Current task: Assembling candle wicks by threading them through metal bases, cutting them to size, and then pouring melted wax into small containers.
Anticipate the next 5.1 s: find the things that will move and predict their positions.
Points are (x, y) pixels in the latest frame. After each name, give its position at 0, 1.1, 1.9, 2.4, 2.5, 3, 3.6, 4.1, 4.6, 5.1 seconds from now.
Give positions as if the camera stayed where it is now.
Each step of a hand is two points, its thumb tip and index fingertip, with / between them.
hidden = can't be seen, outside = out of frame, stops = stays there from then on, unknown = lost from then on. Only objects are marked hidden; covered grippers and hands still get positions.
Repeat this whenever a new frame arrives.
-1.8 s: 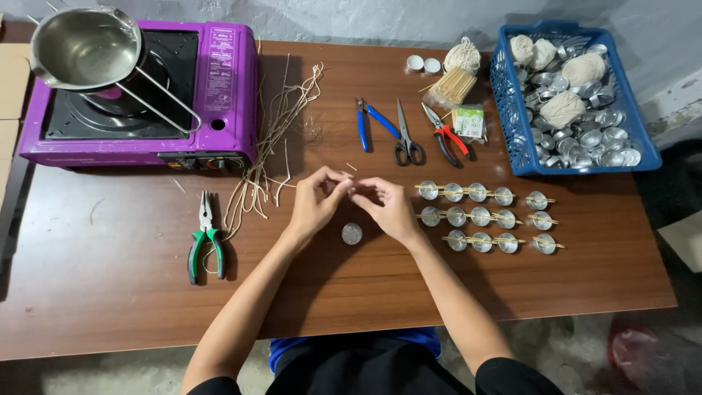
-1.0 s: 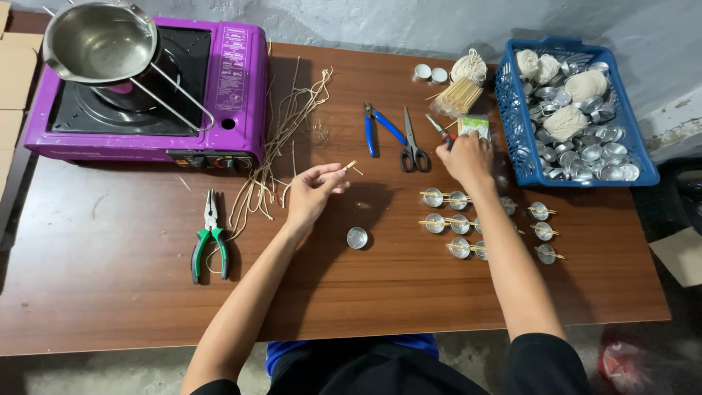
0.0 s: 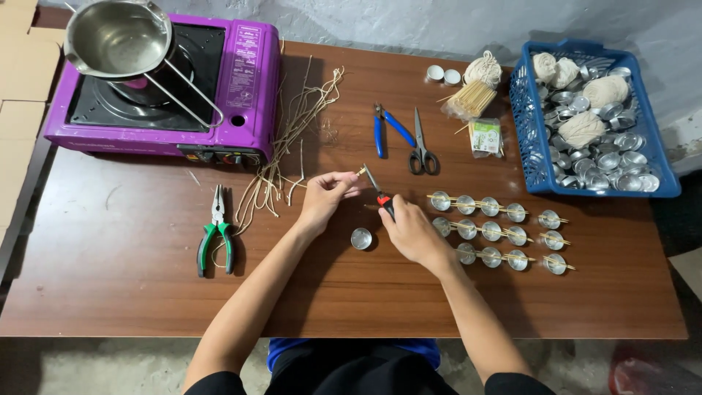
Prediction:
right hand: (378, 213)/(392, 219) (368, 205)/(376, 212) stops

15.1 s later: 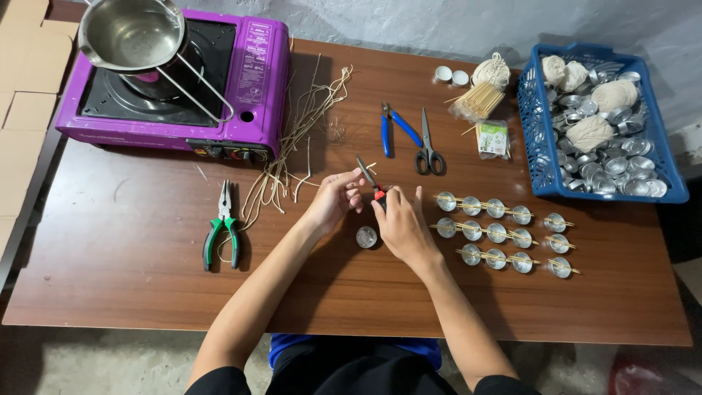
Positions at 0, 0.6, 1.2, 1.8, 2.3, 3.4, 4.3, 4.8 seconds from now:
left hand: (360, 172)/(363, 180) (361, 171)/(365, 181) (363, 171)/(365, 180) (364, 170)/(364, 172) (364, 171)/(364, 171) (364, 168)/(363, 163) stops

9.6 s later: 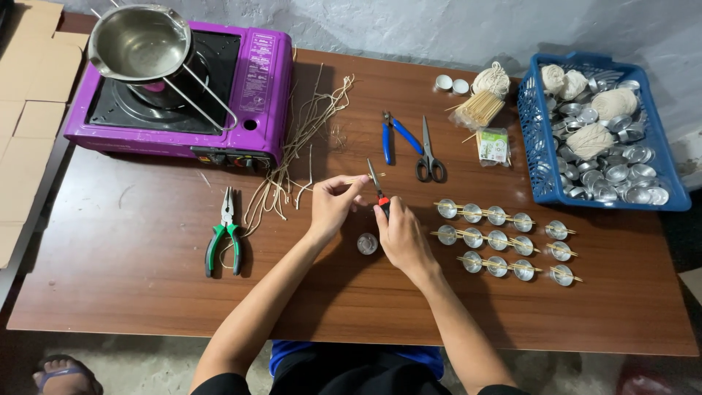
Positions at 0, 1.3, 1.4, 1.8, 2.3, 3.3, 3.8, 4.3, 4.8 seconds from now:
wooden stick wick holder: (366, 178) (367, 177) (367, 177) (366, 177) (366, 176) (363, 176) (360, 175) (361, 175) (352, 170)
left hand: (369, 179)/(368, 176) (369, 178)/(367, 176) (368, 177)/(367, 176) (371, 178)/(368, 175) (367, 178)/(366, 176) (366, 180)/(361, 169) (361, 175)/(359, 169) (365, 177)/(359, 171) (349, 167)/(350, 172)

